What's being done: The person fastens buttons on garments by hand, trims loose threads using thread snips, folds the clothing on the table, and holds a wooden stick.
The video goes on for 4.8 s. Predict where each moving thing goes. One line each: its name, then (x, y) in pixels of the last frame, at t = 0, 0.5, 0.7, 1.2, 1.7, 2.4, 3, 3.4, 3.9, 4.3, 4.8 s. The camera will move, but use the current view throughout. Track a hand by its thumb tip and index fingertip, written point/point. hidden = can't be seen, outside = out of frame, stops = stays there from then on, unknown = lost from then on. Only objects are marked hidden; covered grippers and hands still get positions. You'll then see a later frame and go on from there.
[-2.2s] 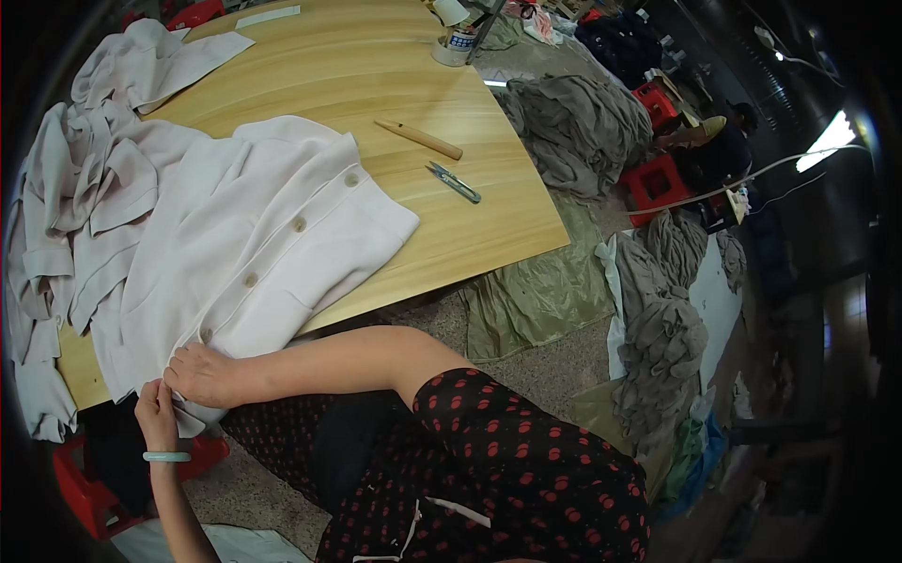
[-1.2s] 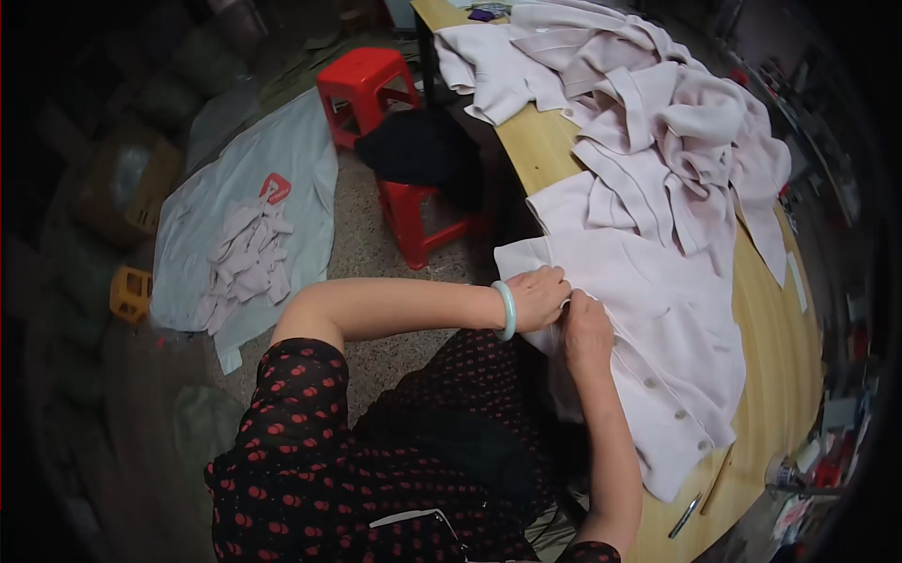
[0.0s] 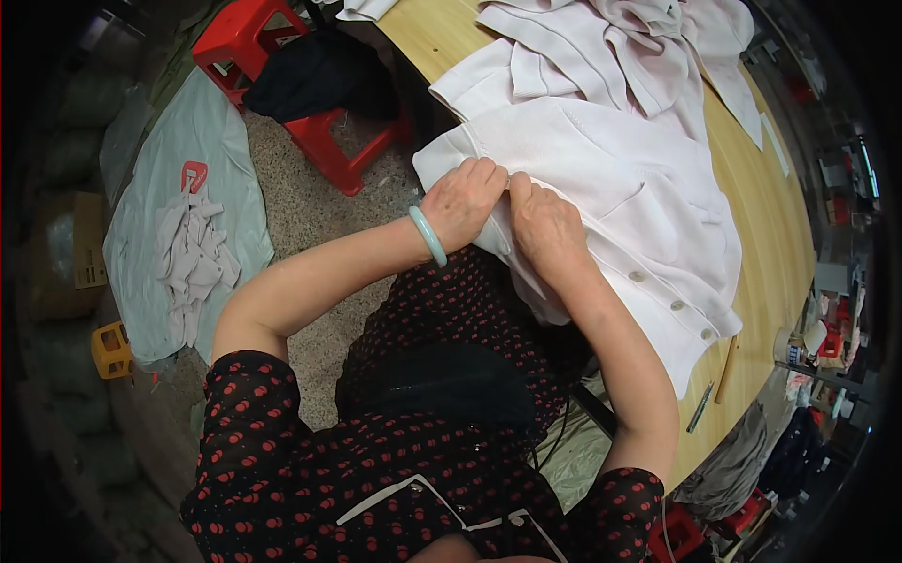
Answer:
pale pink buttoned cardigan: (620, 218) (617, 201) (617, 201) (618, 208) (607, 189) (619, 198) (627, 212) (619, 199) (624, 198) (630, 216) (603, 216)
left hand: (490, 195)/(500, 180) (491, 187)/(496, 178) (491, 183)/(498, 176) (492, 171)/(500, 167) (489, 175)/(500, 167) (494, 169)/(497, 168) (488, 186)/(502, 171) (486, 179)/(500, 168) (493, 170)/(501, 166) (495, 168)/(488, 165) (521, 236)/(482, 175)
right hand: (522, 200)/(525, 199) (525, 193)/(530, 192) (526, 190)/(531, 187) (522, 183)/(531, 181) (525, 185)/(528, 178) (523, 177)/(526, 173) (525, 183)/(527, 181) (524, 186)/(522, 180) (523, 170)/(525, 170) (523, 170)/(528, 168) (575, 240)/(597, 202)

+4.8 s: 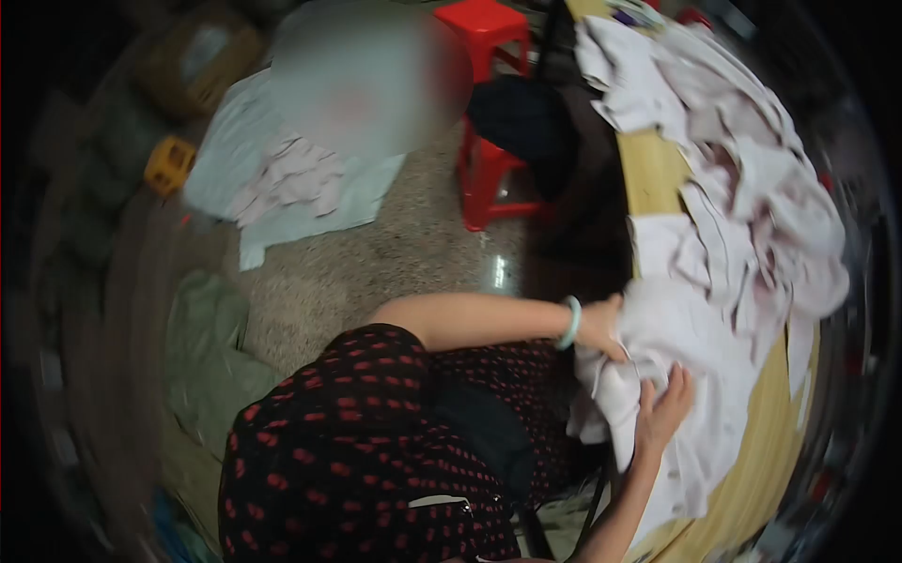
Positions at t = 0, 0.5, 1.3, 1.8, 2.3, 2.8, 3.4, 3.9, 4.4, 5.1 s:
pale pink buttoned cardigan: (676, 380) (608, 302) hidden hidden hidden hidden hidden hidden hidden hidden
pale pink buttoned cardigan: (761, 246) (761, 246) (761, 246) (759, 285) (809, 321) (733, 384) (734, 388) (795, 443) (728, 385) (746, 439)
left hand: (620, 360)/(616, 300) (603, 151)/(603, 142) (667, 125)/(653, 124) (779, 197)/(760, 176) unknown
right hand: (649, 385)/(678, 368) (701, 377)/(724, 358) (698, 390)/(714, 385) (702, 393)/(718, 388) (721, 415)/(725, 410) (710, 487)/(702, 472) (731, 456)/(721, 458) (774, 473)/(769, 465) (721, 430)/(749, 410) (672, 483)/(690, 453)

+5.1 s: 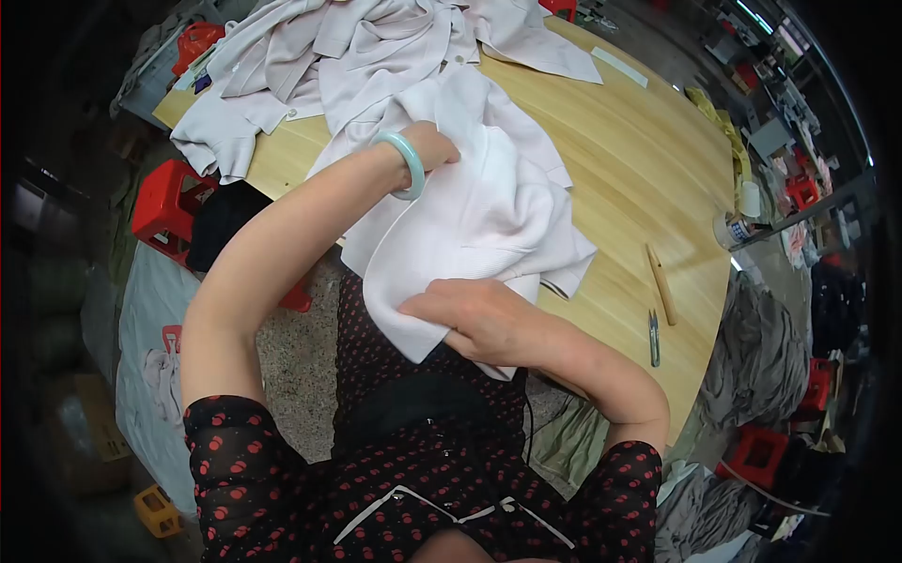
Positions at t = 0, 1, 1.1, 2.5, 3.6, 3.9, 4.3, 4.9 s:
pale pink buttoned cardigan: (465, 218) (394, 142) (376, 136) (426, 207) (456, 214) (464, 219) (471, 224) (473, 221)
metal thread snips: (654, 338) (654, 338) (654, 338) (654, 338) (654, 338) (654, 338) (647, 322) (562, 245)
right hand: (451, 330)/(413, 307) (508, 66)/(496, 50) (524, 53)/(511, 43) (469, 253)/(455, 234) (543, 193)/(546, 188) (663, 311)/(667, 307) (641, 327)/(649, 328) (557, 249)/(555, 225)

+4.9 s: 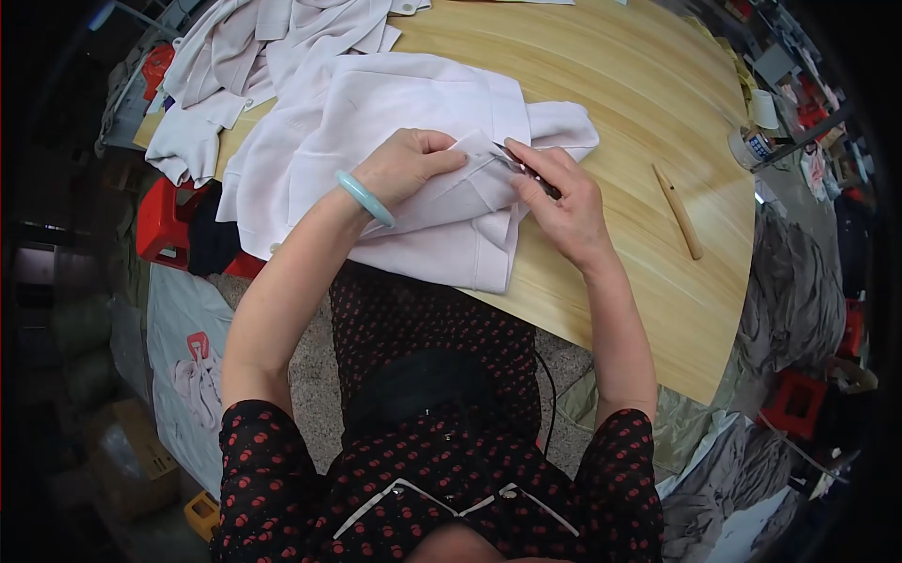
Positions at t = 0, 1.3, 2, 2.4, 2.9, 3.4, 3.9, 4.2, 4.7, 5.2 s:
pale pink buttoned cardigan: (402, 162) (406, 164) (385, 167) (380, 167) (382, 166) (448, 153) (437, 174) (377, 161) (377, 167) (379, 168)
metal thread snips: (524, 169) (532, 180) (535, 150) (427, 196) (429, 194) (459, 192) (533, 148) (534, 138) (419, 237) (429, 227)
left hand: (465, 156)/(469, 161) (494, 166)/(502, 174) (421, 218)/(424, 216) (420, 185)/(434, 189) (425, 192)/(437, 198) (382, 210)/(394, 198) (393, 206)/(397, 201) (423, 201)/(429, 198) (422, 207)/(436, 212) (425, 206)/(440, 211)
right hand: (521, 177)/(514, 147) (523, 186)/(537, 143) (543, 152)/(554, 126) (461, 207)/(469, 175) (461, 202)/(466, 179) (452, 203)/(461, 189) (503, 160)/(517, 144) (547, 140)/(568, 118) (456, 235)/(469, 204) (460, 222)/(470, 202)

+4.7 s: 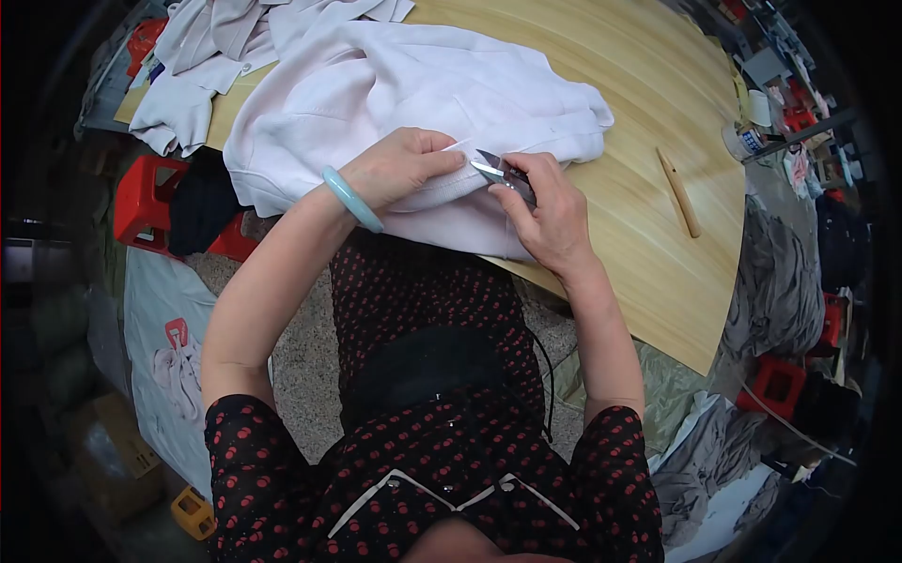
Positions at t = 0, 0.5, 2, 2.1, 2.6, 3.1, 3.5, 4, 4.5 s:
pale pink buttoned cardigan: (416, 120) (417, 121) (360, 124) (362, 123) (360, 121) (347, 133) (322, 132) (322, 132) (343, 125)
metal thread snips: (503, 175) (513, 169) (387, 160) (385, 160) (390, 159) (393, 90) (319, 123) (276, 164) (283, 165)
left hand: (464, 161)/(471, 170) (465, 161)/(475, 169) (358, 155)/(375, 160) (359, 155)/(375, 161) (360, 174)/(370, 169) (273, 185)/(284, 173) (254, 159)/(266, 159) (262, 162)/(281, 167) (265, 168)/(281, 175)
right hand: (497, 191)/(512, 161) (501, 179)/(511, 160) (394, 177)/(401, 146) (394, 177)/(403, 151) (394, 180)/(393, 119) (387, 113)/(388, 78) (334, 136)/(336, 97) (302, 172)/(298, 146) (308, 174)/(305, 152)

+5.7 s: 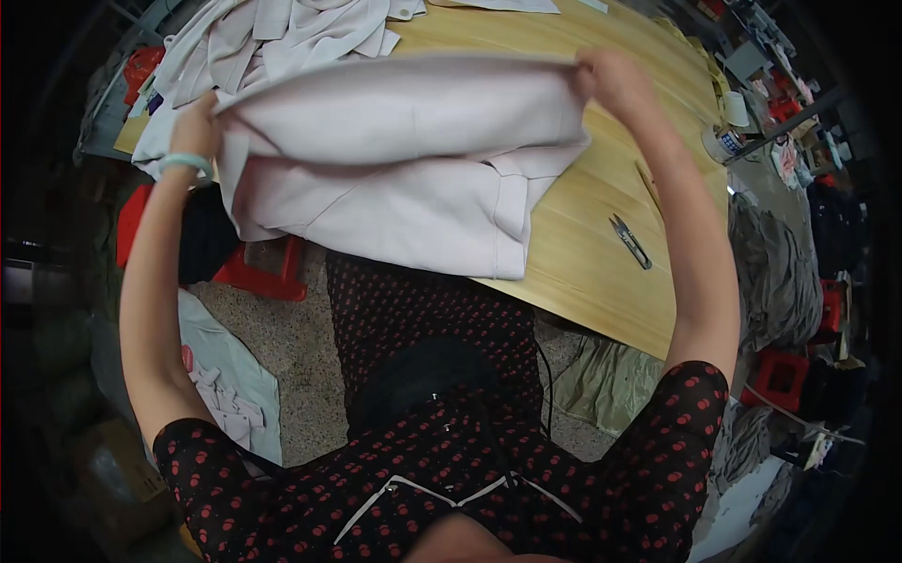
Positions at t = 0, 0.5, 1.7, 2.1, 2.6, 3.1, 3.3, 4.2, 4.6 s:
pale pink buttoned cardigan: (402, 155) (392, 156) (397, 172) (396, 167) (379, 166) (382, 173) (372, 176) (404, 180) (403, 178)
left hand: (207, 111)/(214, 98) (241, 176)/(243, 155) (367, 260)/(366, 230) (334, 207)/(333, 198) (468, 210)/(480, 166) (326, 248)/(306, 239) (315, 216)/(313, 199) (347, 229)/(354, 195) (300, 247)/(317, 245)
right hand: (583, 71)/(586, 66) (547, 116)/(542, 107) (619, 208)/(612, 197) (521, 218)/(516, 192) (508, 173)/(512, 142) (433, 278)/(416, 257) (422, 256)/(407, 241) (474, 286)/(477, 262) (597, 286)/(589, 279)

